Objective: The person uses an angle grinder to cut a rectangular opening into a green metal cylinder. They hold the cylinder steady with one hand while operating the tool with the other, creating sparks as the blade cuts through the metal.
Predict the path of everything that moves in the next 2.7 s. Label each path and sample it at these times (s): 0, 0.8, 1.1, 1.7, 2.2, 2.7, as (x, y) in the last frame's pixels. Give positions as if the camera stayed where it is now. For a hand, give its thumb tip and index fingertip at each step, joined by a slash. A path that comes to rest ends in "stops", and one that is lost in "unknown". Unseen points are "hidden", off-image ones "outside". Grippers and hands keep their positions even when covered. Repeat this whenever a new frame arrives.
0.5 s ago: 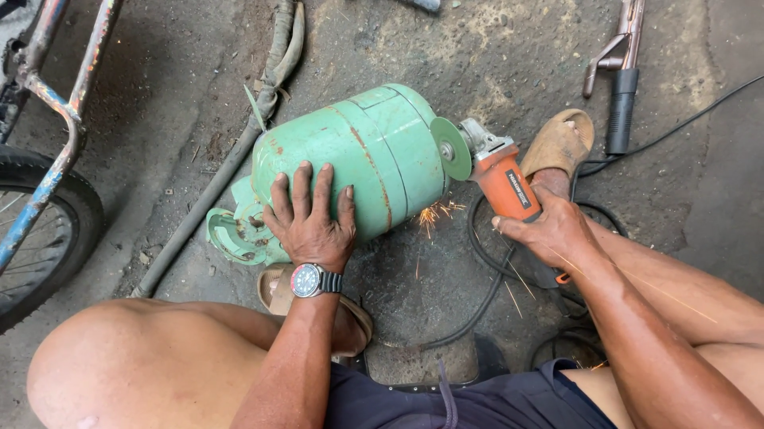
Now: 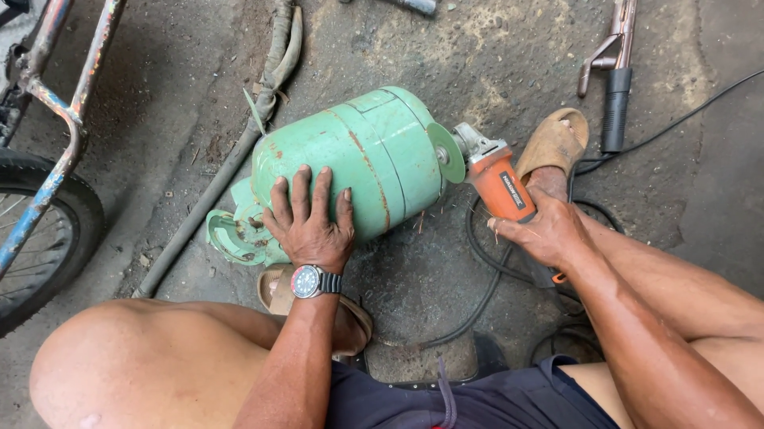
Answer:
green metal cylinder: (341, 172) (330, 175) (304, 171) (313, 180) stops
orange angle grinder: (497, 184) (508, 188) (477, 207) (471, 192) stops
left hand: (344, 192)/(326, 172) (316, 186)/(300, 168) (271, 181)/(252, 163) (287, 184)/(269, 167) stops
right hand: (491, 226)/(518, 213) (499, 233)/(525, 216) (468, 250)/(490, 230) (461, 236)/(488, 214) stops

